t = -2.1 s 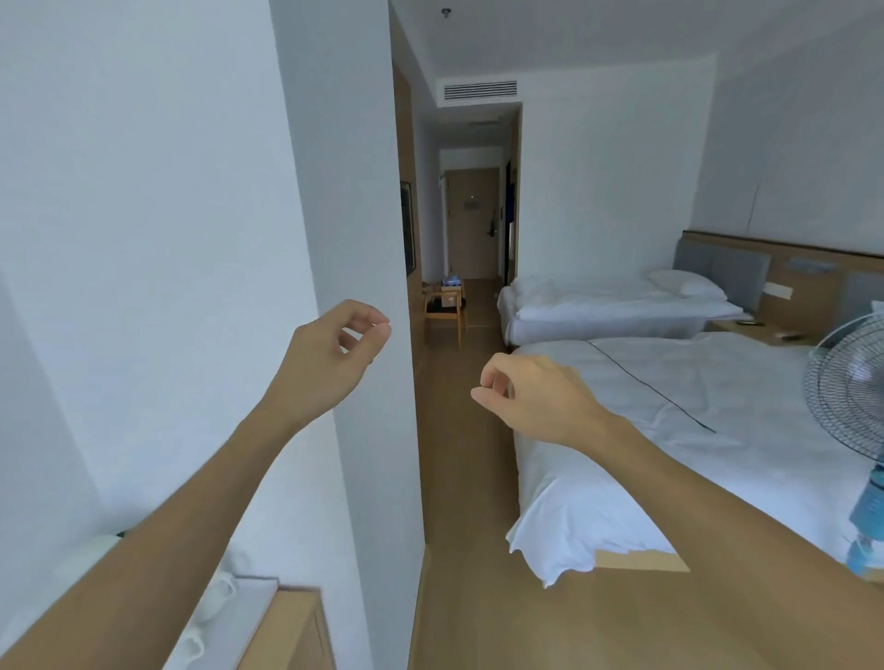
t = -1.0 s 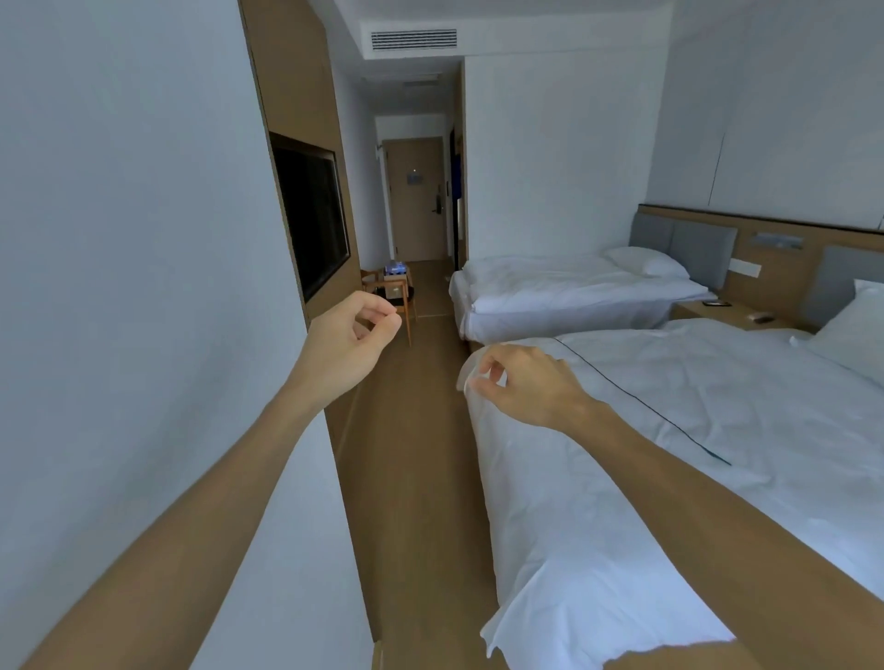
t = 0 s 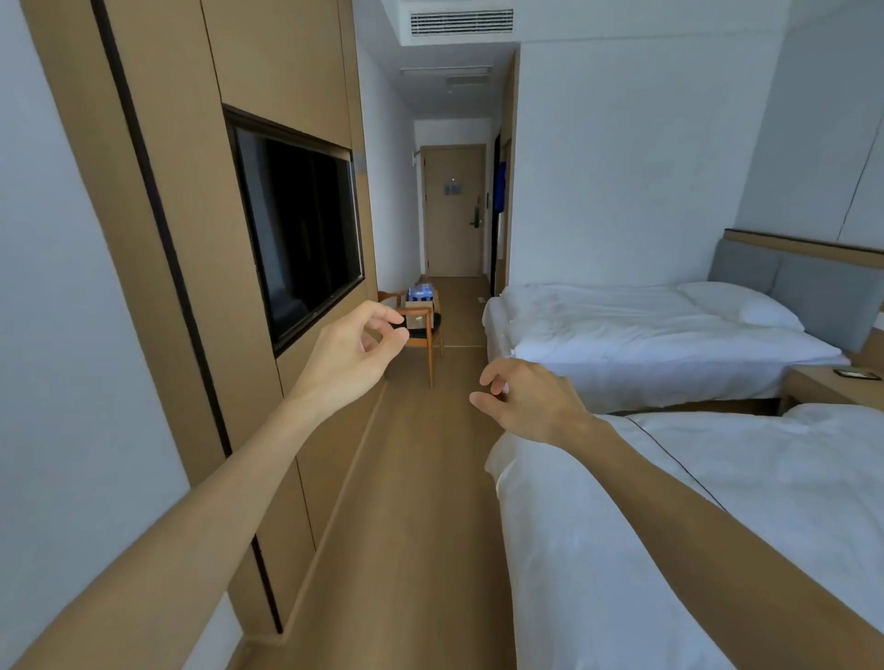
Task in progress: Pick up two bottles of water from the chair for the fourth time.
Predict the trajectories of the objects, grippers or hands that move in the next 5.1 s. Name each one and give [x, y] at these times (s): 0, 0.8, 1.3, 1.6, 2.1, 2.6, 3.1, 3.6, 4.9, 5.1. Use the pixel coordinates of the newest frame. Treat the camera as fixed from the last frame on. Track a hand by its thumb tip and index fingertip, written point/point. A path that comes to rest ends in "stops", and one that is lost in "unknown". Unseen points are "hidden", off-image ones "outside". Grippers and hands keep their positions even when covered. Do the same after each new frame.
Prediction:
left hand: [405, 328]/[407, 321] [428, 255]/[428, 251] [439, 243]/[440, 240] [432, 239]/[432, 237] [428, 236]/[428, 234] [435, 229]/[433, 228] [437, 234]/[435, 233] [438, 238]/[437, 238] [408, 272]/[410, 273] [409, 281]/[410, 283]
right hand: [472, 393]/[481, 383] [461, 287]/[466, 286] [465, 268]/[469, 267] [457, 262]/[461, 261] [452, 256]/[455, 255] [452, 246]/[456, 244] [452, 248]/[455, 245] [449, 250]/[452, 250] [419, 270]/[418, 272] [417, 274]/[416, 276]

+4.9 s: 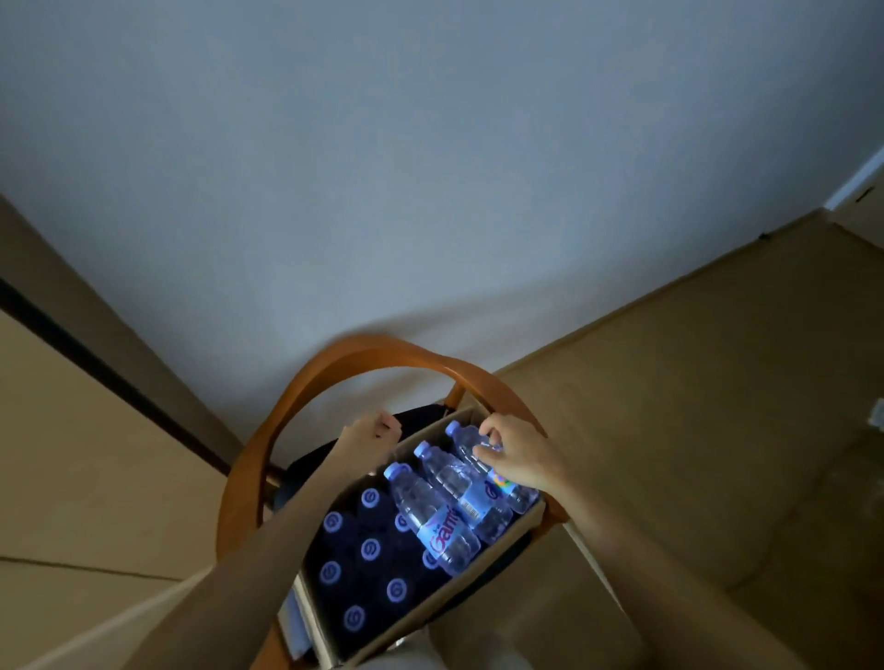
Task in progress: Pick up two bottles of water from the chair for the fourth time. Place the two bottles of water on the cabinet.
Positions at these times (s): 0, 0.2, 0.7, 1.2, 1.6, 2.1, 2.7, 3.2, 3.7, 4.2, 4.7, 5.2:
water bottle with blue label: [434, 521] [434, 521] [435, 523] [418, 545] [422, 543] [389, 542] outside hidden hidden hidden hidden hidden
water bottle with blue label: [466, 492] [466, 492] [466, 492] [467, 495] [472, 492] [442, 480] outside hidden hidden hidden hidden hidden
left hand: [395, 428]/[396, 440] [387, 453]/[388, 462] [410, 464]/[390, 459] [368, 503]/[355, 517] [364, 513]/[355, 527] [331, 528]/[340, 547] outside unknown
right hand: [475, 445]/[481, 435] [465, 442]/[467, 436] [462, 429]/[462, 429] [412, 457]/[407, 446] [419, 454]/[427, 443] [402, 437]/[414, 433] outside/[30, 633] unknown

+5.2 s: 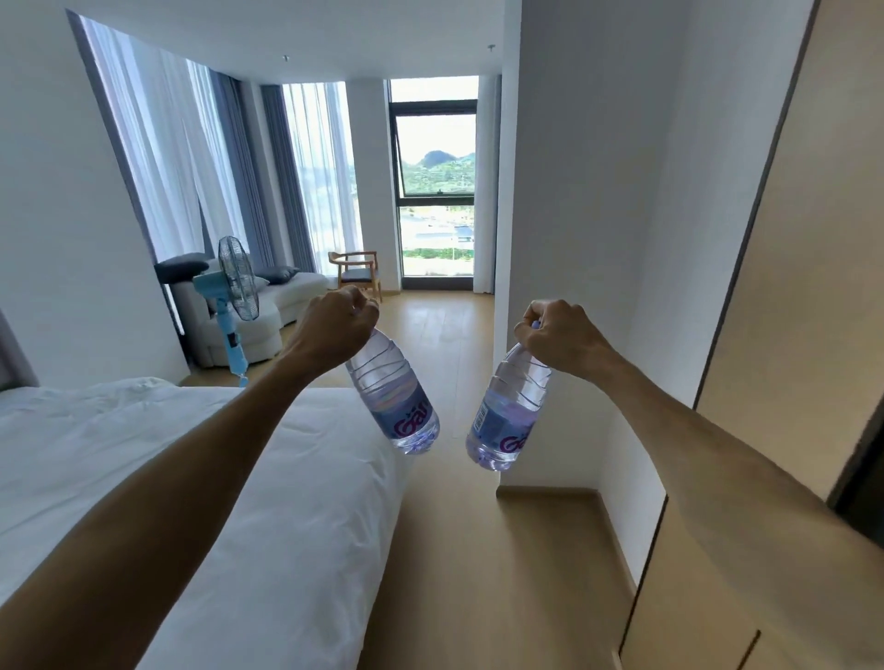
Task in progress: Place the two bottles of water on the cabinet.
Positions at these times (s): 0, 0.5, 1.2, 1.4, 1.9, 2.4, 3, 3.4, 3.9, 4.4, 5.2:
water bottle with blue label: [392, 391] [402, 325] [407, 271] [413, 260] [418, 247] [421, 233] [432, 228] [438, 226] [465, 224] [498, 225] [519, 231]
water bottle with blue label: [510, 405] [473, 336] [452, 282] [452, 271] [450, 257] [448, 243] [454, 235] [459, 233] [481, 230] [510, 232] [526, 236]
left hand: [374, 302]/[370, 315] [387, 266]/[382, 273] [401, 233]/[399, 241] [406, 225]/[405, 233] [410, 218]/[410, 225] [415, 211]/[414, 216] [426, 209]/[425, 214] [434, 211]/[434, 214] [465, 211]/[463, 215] [499, 215]/[496, 219] [526, 225]/[523, 227]
right hand: [520, 326]/[526, 335] [475, 283]/[477, 287] [453, 247]/[456, 248] [453, 239]/[455, 240] [451, 230]/[453, 232] [450, 222]/[452, 224] [457, 218]/[458, 219] [463, 219]/[463, 220] [488, 219]/[488, 220] [520, 223]/[520, 224] [537, 232]/[537, 234]

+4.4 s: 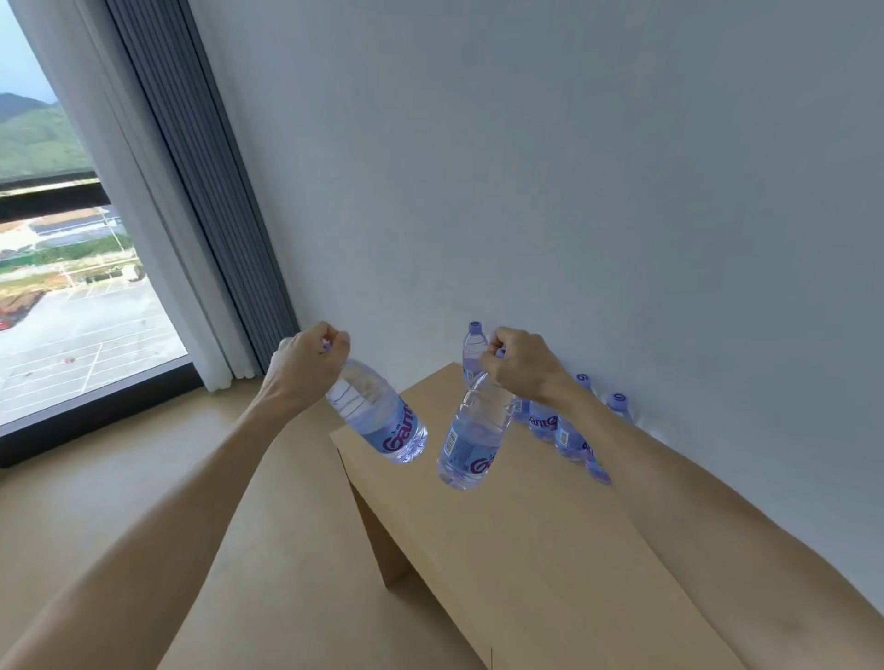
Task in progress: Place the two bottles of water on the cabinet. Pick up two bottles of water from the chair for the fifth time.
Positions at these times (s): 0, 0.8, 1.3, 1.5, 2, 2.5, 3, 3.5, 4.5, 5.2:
water bottle with blue label: [374, 409] [418, 338] [436, 354] [446, 355] [443, 354] [453, 370] [453, 364] [436, 349] hidden hidden
water bottle with blue label: [477, 430] [466, 359] [460, 353] [462, 353] [457, 352] [469, 372] [468, 370] [462, 369] hidden hidden
left hand: [339, 335]/[335, 360] [419, 298]/[412, 309] [452, 330]/[446, 333] [464, 332]/[456, 335] [459, 349]/[457, 345] [445, 384]/[459, 363] [446, 378]/[461, 357] [445, 325]/[455, 314] unknown
right hand: [492, 357]/[499, 364] [491, 324]/[498, 333] [480, 345]/[489, 348] [474, 350]/[486, 352] [458, 352]/[480, 352] [461, 393]/[484, 383] [462, 391]/[481, 380] [488, 371]/[504, 365] unknown

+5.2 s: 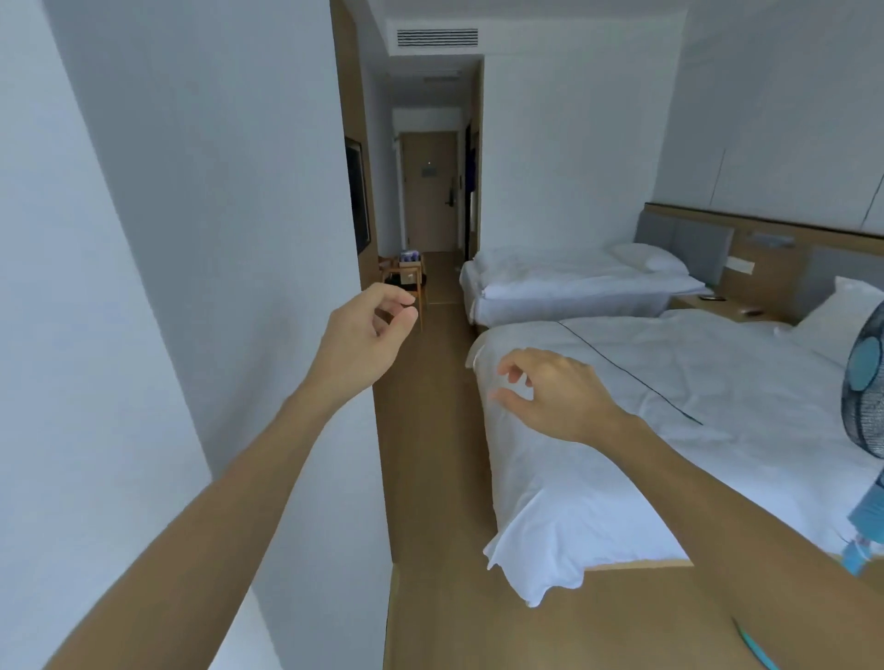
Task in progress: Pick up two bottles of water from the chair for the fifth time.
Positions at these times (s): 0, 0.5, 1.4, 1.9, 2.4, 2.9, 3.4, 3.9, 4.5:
left hand: [412, 306]/[415, 298] [458, 252]/[457, 247] [445, 222]/[444, 221] [440, 220]/[440, 218] [437, 213]/[436, 211] [426, 208]/[426, 207] stops
right hand: [494, 389]/[500, 373] [504, 307]/[508, 300] [465, 256]/[468, 253] [459, 245]/[461, 243] [455, 232]/[456, 231] [444, 225]/[445, 224] [443, 223]/[444, 222] stops

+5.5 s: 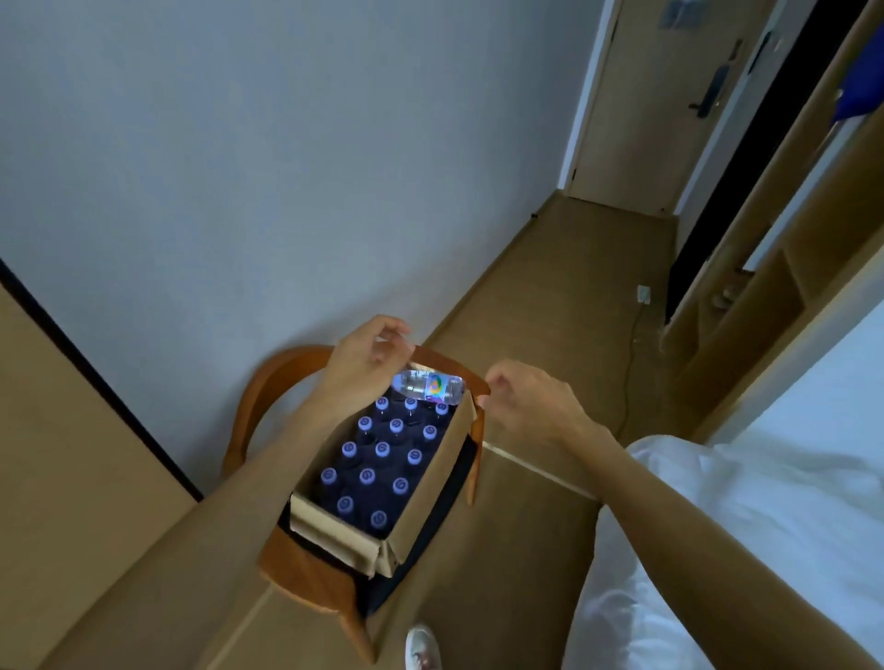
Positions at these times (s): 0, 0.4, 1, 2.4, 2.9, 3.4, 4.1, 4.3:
water bottle with colorful cartoon label: [428, 385] [428, 385] [414, 380] [372, 337] [365, 339] [360, 357] [337, 334] [327, 319]
water bottle with blue label: hidden hidden hidden [436, 348] [431, 365] [427, 380] [401, 310] [383, 280]
left hand: [410, 346]/[415, 334] [407, 307]/[411, 300] [376, 321]/[374, 321] [334, 298]/[337, 309] [318, 317]/[326, 323] [312, 339]/[323, 342] [289, 300]/[299, 307] [269, 277]/[287, 291]
right hand: [477, 395]/[487, 386] [456, 360]/[461, 351] [425, 388]/[422, 364] [401, 359]/[371, 326] [428, 387]/[418, 384] [427, 383]/[421, 380] [376, 306]/[380, 302] [347, 274]/[351, 273]

